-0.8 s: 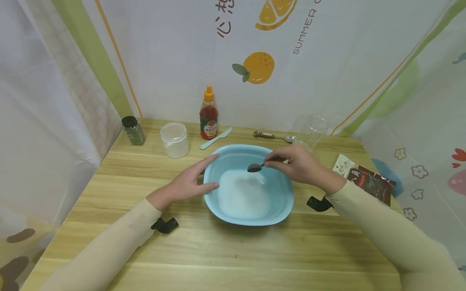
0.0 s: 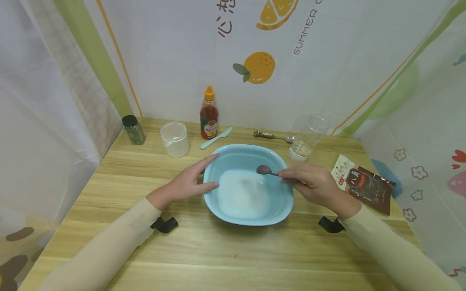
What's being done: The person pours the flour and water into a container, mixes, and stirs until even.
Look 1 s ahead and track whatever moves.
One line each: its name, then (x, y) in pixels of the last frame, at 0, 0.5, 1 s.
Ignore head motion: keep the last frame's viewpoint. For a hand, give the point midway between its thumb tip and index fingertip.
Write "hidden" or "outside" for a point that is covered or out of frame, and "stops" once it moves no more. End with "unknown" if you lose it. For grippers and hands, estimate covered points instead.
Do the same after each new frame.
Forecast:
small dark metal spoon: (271, 172) (306, 169) hidden
right hand: (283, 181) (320, 181) unknown

